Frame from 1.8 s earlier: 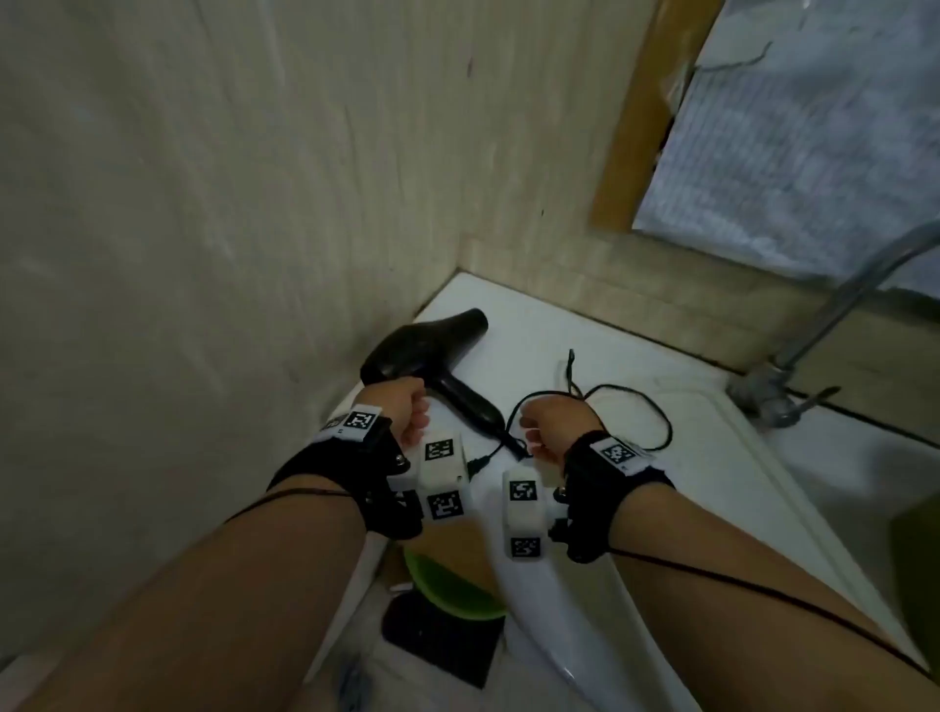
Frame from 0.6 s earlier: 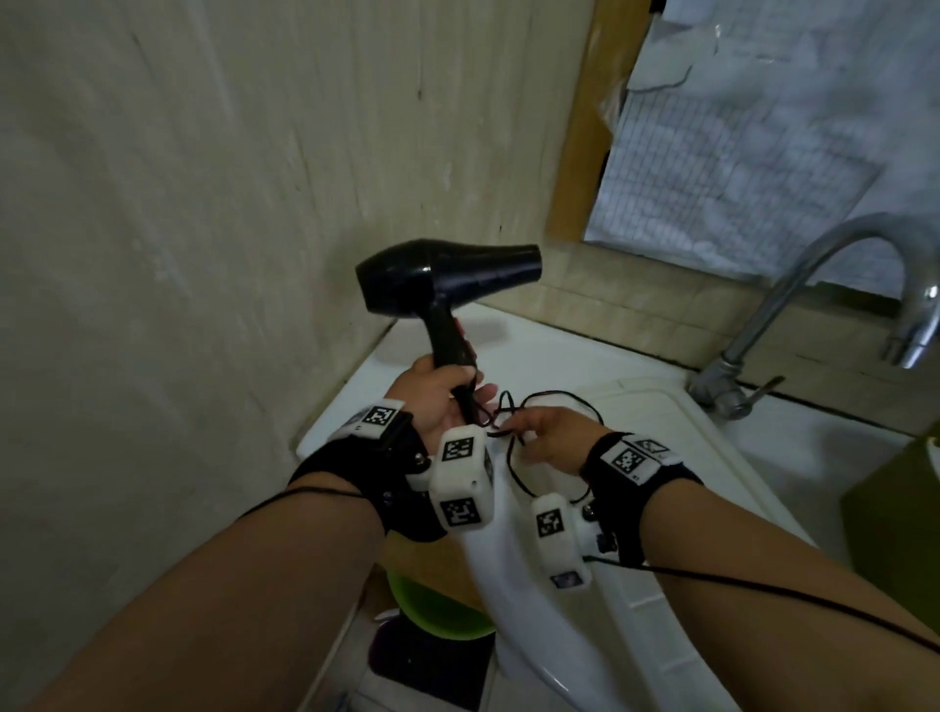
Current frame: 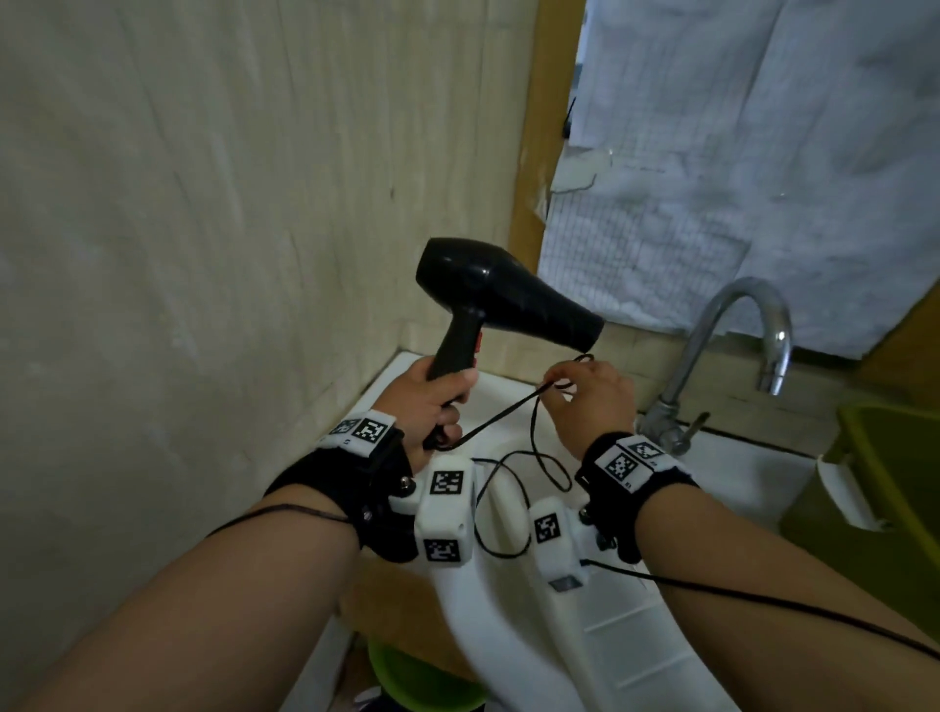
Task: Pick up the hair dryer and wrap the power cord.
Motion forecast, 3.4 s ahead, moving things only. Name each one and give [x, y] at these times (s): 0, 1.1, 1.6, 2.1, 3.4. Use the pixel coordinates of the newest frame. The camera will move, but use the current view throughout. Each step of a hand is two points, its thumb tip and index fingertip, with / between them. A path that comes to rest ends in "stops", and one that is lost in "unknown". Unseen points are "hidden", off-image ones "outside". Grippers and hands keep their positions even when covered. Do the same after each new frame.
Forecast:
black hair dryer with power cord: [488, 297] [654, 270] [595, 284] [550, 398] [619, 290]
left hand: [473, 372]/[467, 368] [564, 380]/[586, 350] [498, 385]/[520, 346] [460, 409]/[486, 368] [496, 330]/[507, 341]
right hand: [543, 384]/[541, 381] [613, 368]/[612, 367] [688, 325]/[685, 333] [700, 263]/[706, 270] [686, 334]/[693, 350]

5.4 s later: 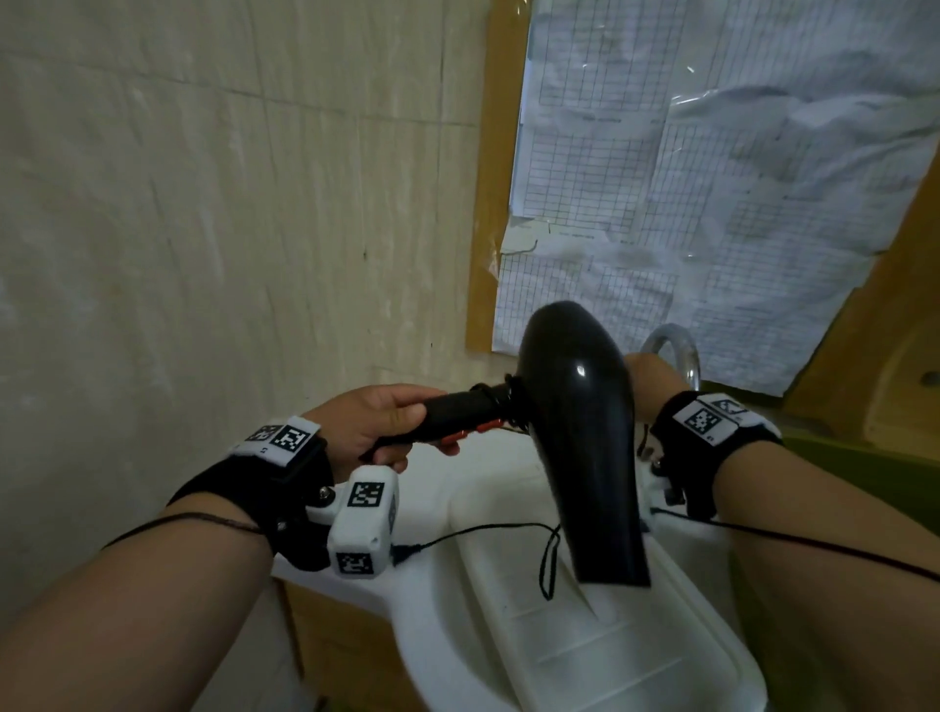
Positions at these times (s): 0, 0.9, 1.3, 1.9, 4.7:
black hair dryer with power cord: [570, 411] [502, 367] [477, 314] [542, 366] [553, 436]
left hand: [432, 406]/[461, 400] [428, 380]/[435, 376] [394, 362]/[407, 359] [403, 371]/[433, 385] [405, 411]/[445, 401]
right hand: [608, 374]/[601, 390] [528, 390]/[525, 394] [536, 409]/[531, 430] [577, 392]/[571, 400] [557, 370]/[547, 373]

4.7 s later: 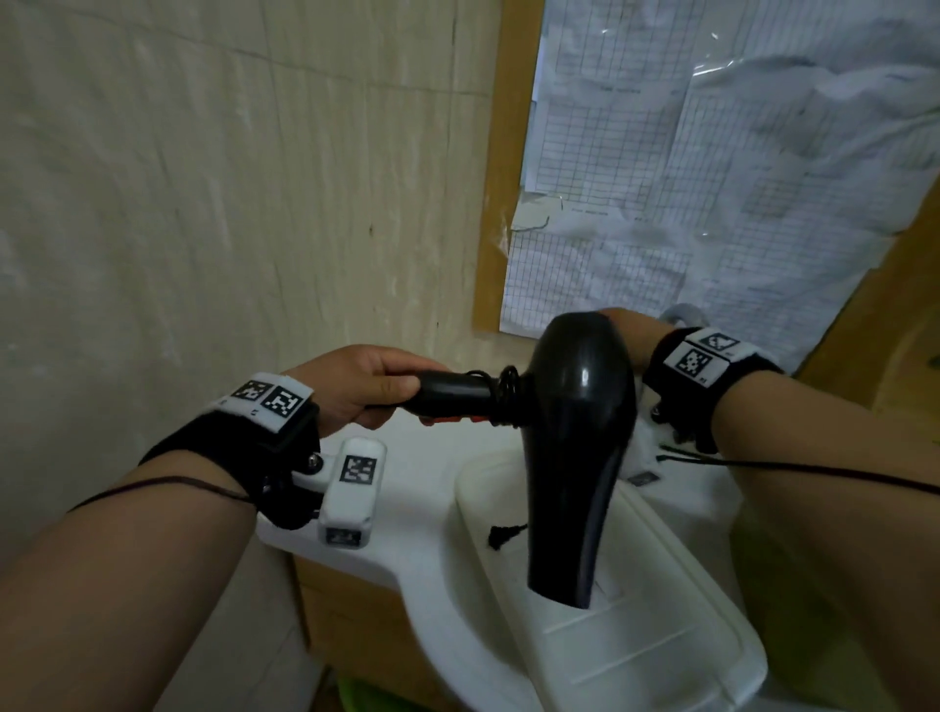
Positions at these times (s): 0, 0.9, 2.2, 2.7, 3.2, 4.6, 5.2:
black hair dryer with power cord: [570, 411] [505, 342] [608, 414] [540, 448] [497, 357] [605, 444] [531, 453]
left hand: [427, 383]/[463, 375] [428, 345]/[439, 352] [443, 363]/[483, 367] [455, 412]/[473, 397] [428, 367]/[438, 372] [446, 382]/[480, 394] [466, 411]/[473, 414]
right hand: [573, 346]/[561, 350] [498, 401]/[494, 412] [604, 322]/[594, 326] [571, 348]/[585, 347] [505, 384]/[502, 396] [577, 344]/[593, 345] [529, 329]/[541, 330]

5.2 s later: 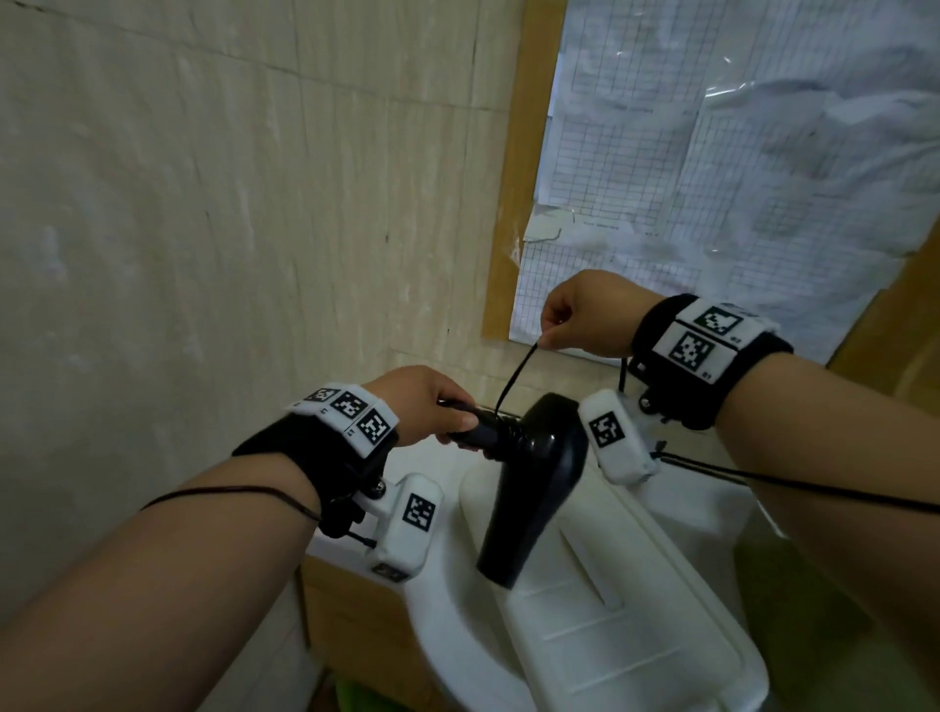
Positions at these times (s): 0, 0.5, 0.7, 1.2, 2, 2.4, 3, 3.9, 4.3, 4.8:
black hair dryer with power cord: [535, 458] [502, 335] [507, 317] [551, 284] [575, 465] [522, 444] [517, 328] [545, 300] [548, 284] [513, 293]
left hand: [473, 414]/[480, 418] [433, 352]/[443, 363] [422, 344]/[435, 354] [413, 330]/[453, 340] [453, 404]/[481, 404] [465, 404]/[469, 409] [435, 353]/[451, 369] [464, 368]/[491, 388] [472, 376]/[503, 389] [513, 422]/[531, 414]
right hand: [537, 337]/[548, 338] [508, 389]/[496, 393] [520, 396]/[506, 393] [524, 389]/[538, 425] [572, 371]/[576, 373] [559, 343]/[571, 350] [511, 403]/[500, 405] [498, 392]/[486, 398] [511, 388]/[506, 392] [517, 416]/[511, 416]

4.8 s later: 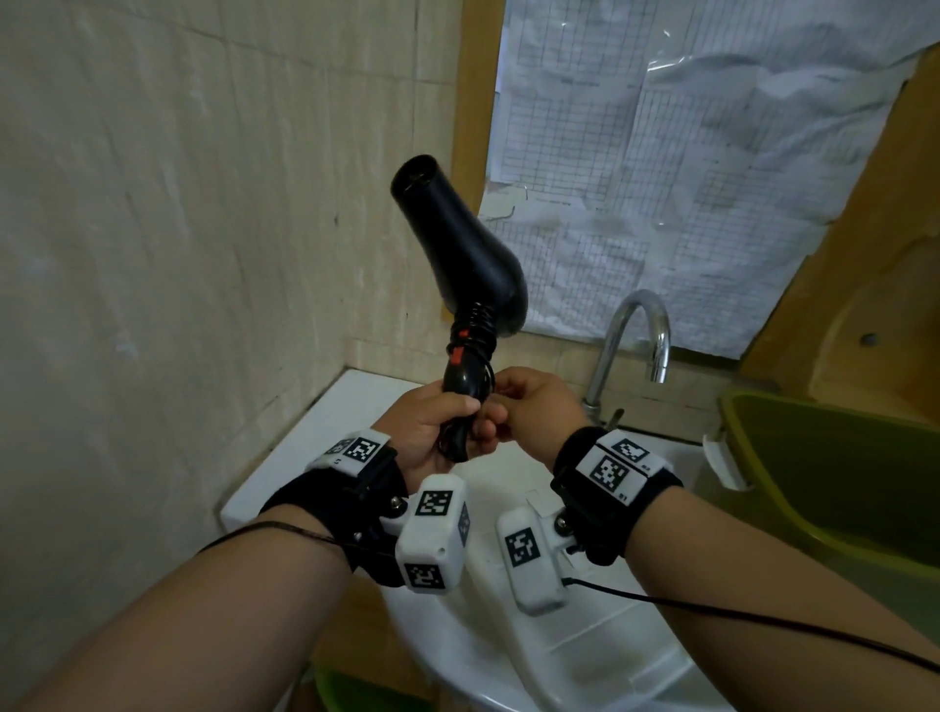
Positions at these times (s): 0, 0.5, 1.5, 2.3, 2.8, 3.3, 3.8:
black hair dryer with power cord: [473, 272] [452, 291] [432, 314] [417, 336] [523, 316] [534, 319] [527, 321]
left hand: [479, 401]/[496, 391] [519, 421]/[524, 414] [505, 454]/[516, 428] [504, 461]/[511, 431] [497, 440]/[488, 407] [508, 432]/[503, 411] [502, 437]/[494, 415]
right hand: [483, 395]/[477, 394] [505, 384]/[498, 385] [496, 386]/[491, 395] [501, 425]/[503, 433] [507, 422]/[506, 411] [511, 407]/[518, 413] [491, 441]/[500, 443]

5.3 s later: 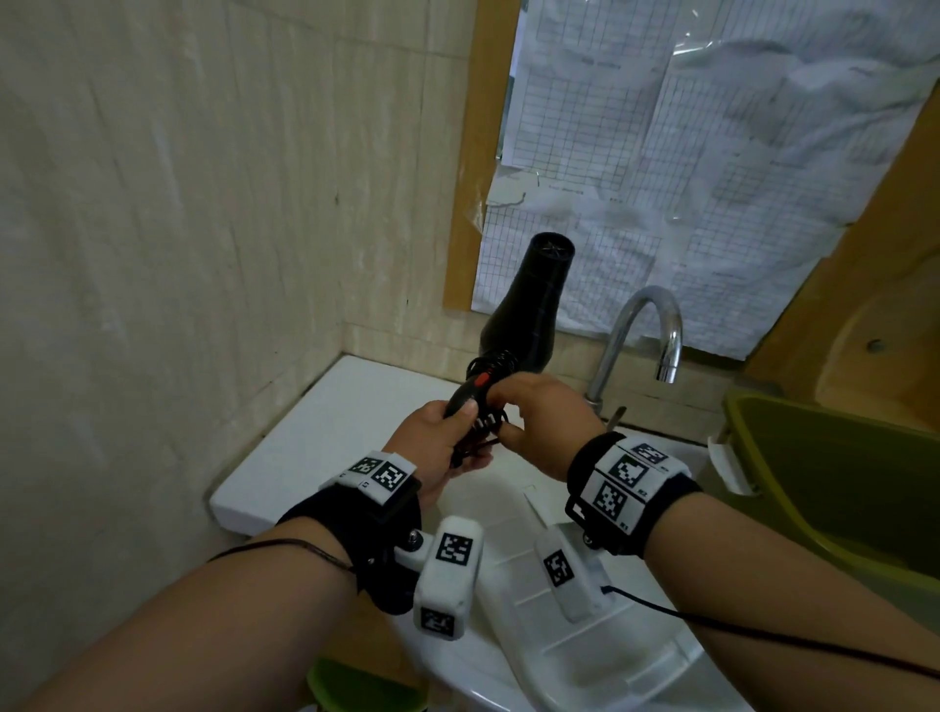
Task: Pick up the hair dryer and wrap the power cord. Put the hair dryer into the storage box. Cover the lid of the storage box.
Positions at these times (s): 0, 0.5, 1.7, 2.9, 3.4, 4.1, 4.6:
black hair dryer with power cord: [519, 330] [552, 312] [596, 301] outside [876, 518] [841, 543] [841, 543]
left hand: [471, 400]/[484, 415] [460, 379]/[471, 386] [544, 373]/[547, 365] [882, 385]/[843, 365] [848, 420]/[831, 412] [844, 416]/[850, 418] [831, 384]/[829, 380]
right hand: [494, 420]/[484, 401] [504, 371]/[498, 360] [540, 377]/[545, 367] outside outside [906, 506]/[864, 488] [890, 401]/[874, 389]

